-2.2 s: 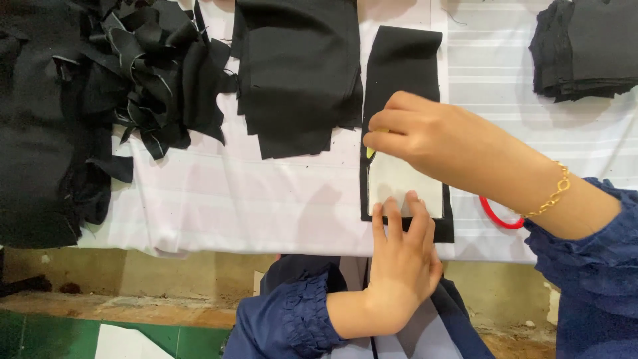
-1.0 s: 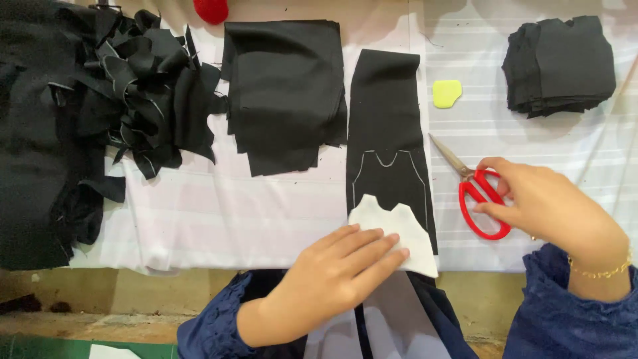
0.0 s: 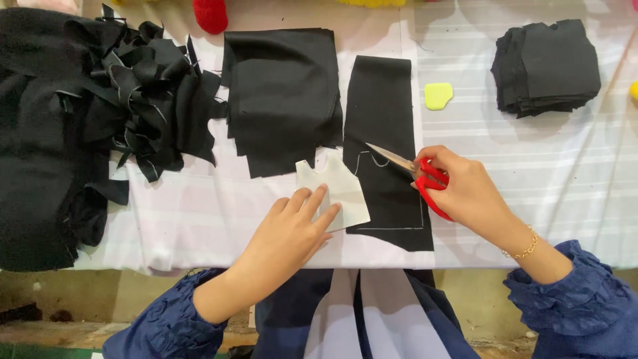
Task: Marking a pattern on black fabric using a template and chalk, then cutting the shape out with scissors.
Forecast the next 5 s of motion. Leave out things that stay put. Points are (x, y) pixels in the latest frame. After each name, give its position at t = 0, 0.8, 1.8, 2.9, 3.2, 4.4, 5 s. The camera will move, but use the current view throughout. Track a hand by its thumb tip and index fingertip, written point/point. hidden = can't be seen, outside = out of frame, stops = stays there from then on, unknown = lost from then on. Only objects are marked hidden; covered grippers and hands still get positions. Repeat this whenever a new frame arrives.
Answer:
red-handled scissors: (418, 171) (465, 81) (445, 91) (433, 106) (423, 129) (408, 153) (406, 152)
chalk-marked black fabric strip: (386, 165) (397, 122) (383, 111) (374, 100) (373, 100) (365, 87) (363, 82)
left hand: (326, 235)/(331, 208) (395, 111)/(383, 83) (393, 126)/(398, 102) (391, 119)/(395, 91) (391, 121)/(394, 88) (384, 114)/(368, 74) (389, 114)/(371, 62)
right hand: (423, 186)/(418, 166) (439, 102)/(441, 77) (420, 105)/(426, 92) (412, 129)/(415, 109) (429, 123)/(407, 146) (408, 159)/(383, 166) (406, 156)/(384, 170)

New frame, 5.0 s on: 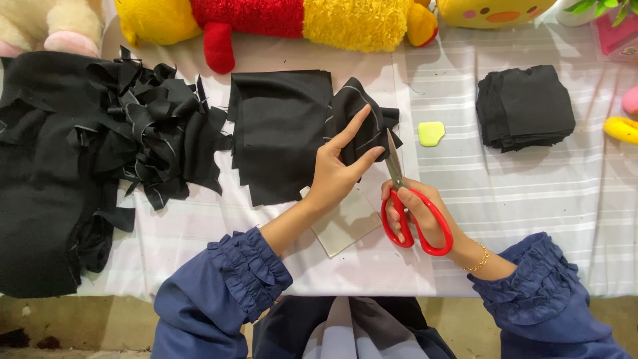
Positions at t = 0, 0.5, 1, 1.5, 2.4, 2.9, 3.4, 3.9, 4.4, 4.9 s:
chalk-marked black fabric strip: (359, 122) (359, 121) (357, 120) (361, 127) (366, 134) stops
left hand: (382, 150)/(366, 105) (379, 152)/(362, 108) (377, 145)/(359, 101) (382, 152)/(369, 109) (385, 161)/(377, 112) (385, 160)/(376, 110) (385, 159)/(374, 109) stops
right hand: (399, 188)/(379, 200) (399, 187)/(380, 200) (398, 186)/(383, 204) (409, 196)/(375, 203) (408, 197)/(379, 202) (403, 195)/(378, 204) (407, 187)/(383, 203) (407, 186)/(384, 205) (409, 184)/(387, 205) (423, 204)/(378, 208)

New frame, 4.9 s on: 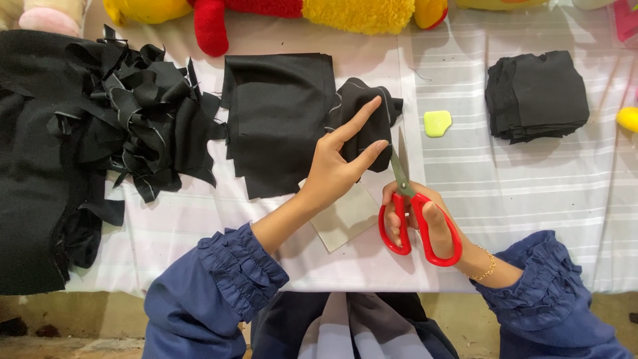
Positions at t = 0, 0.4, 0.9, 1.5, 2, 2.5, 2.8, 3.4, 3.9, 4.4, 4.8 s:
chalk-marked black fabric strip: (366, 124) (376, 135) (380, 144) (381, 144) (381, 144) (381, 144) (381, 144) (364, 129) (371, 135) (381, 142) (382, 145)
left hand: (385, 145)/(374, 97) (393, 160)/(388, 106) (397, 171)/(394, 119) (398, 170)/(396, 114) (399, 170)/(395, 114) (398, 172)/(395, 116) (399, 170)/(396, 116) (386, 149)/(381, 111) (386, 149)/(380, 105) (396, 165)/(391, 112) (398, 169)/(392, 117)
right hand: (430, 201)/(381, 203) (430, 195)/(383, 198) (433, 190)/(385, 198) (428, 181)/(389, 199) (426, 177)/(394, 206) (424, 177)/(398, 209) (420, 176)/(399, 211) (416, 177)/(393, 199) (426, 198)/(380, 206) (434, 196)/(386, 200) (435, 192)/(389, 200)

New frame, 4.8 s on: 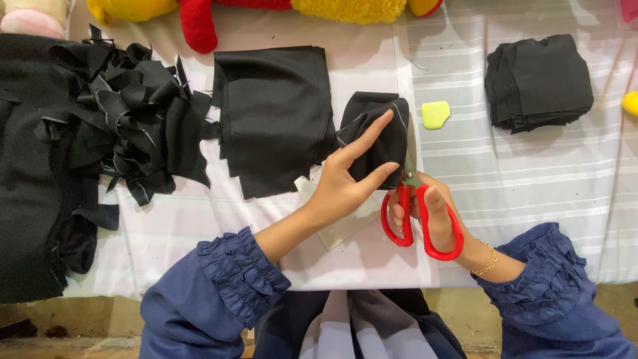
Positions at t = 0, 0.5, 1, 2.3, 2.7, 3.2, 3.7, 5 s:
left hand: (395, 164)/(387, 111) (396, 165)/(387, 112) (381, 159)/(379, 104) (369, 162)/(374, 102) (372, 167)/(380, 105) (379, 147)/(379, 114) (384, 150)/(377, 105) (370, 156)/(376, 109)
right hand: (434, 186)/(387, 196) (438, 180)/(391, 199) (426, 182)/(388, 196) (418, 180)/(390, 200) (437, 198)/(382, 202) (434, 208)/(384, 201) (424, 196)/(384, 198) (403, 201)/(383, 204)

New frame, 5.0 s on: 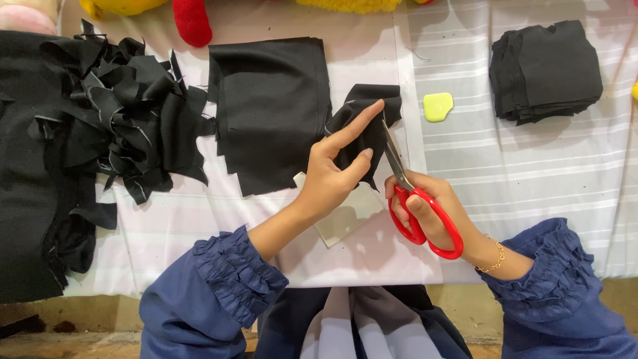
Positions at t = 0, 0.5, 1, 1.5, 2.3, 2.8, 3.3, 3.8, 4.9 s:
chalk-marked black fabric strip: (366, 133) (364, 132) (364, 131) (364, 131) (372, 139) (376, 142) (376, 141) (374, 134) (374, 132)
left hand: (369, 151)/(375, 102) (371, 149)/(372, 100) (369, 148)/(370, 98) (368, 149)/(369, 99) (381, 163)/(386, 106) (388, 171)/(386, 102) (387, 170)/(383, 100) (380, 149)/(380, 109) (379, 151)/(370, 96)
right hand: (403, 197)/(384, 200) (409, 190)/(387, 197) (408, 188)/(387, 199) (430, 197)/(385, 201) (431, 205)/(386, 199) (425, 194)/(392, 200) (428, 180)/(394, 194) stops

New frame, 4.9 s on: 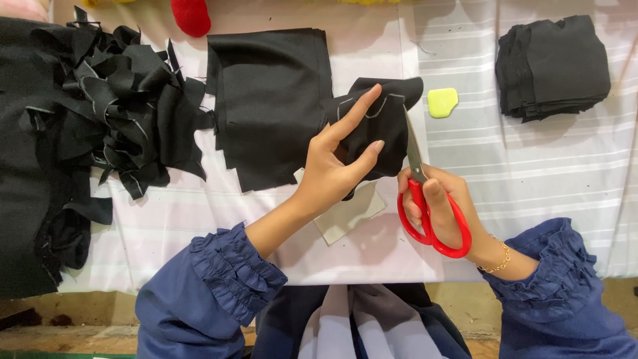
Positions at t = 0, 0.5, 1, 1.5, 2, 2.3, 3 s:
chalk-marked black fabric strip: (379, 128) (380, 128) (392, 141) (395, 143) (372, 134) stops
left hand: (384, 147)/(375, 90) (384, 157)/(382, 97) (391, 168)/(392, 105) (391, 168)/(392, 106) (381, 139)/(375, 95) (380, 146)/(381, 96) (380, 147)/(382, 96)
right hand: (432, 180)/(399, 194) (457, 205)/(391, 197) (458, 198)/(393, 192) (460, 185)/(402, 187) (439, 204)/(390, 206) (434, 206)/(399, 205) (424, 197)/(404, 206)

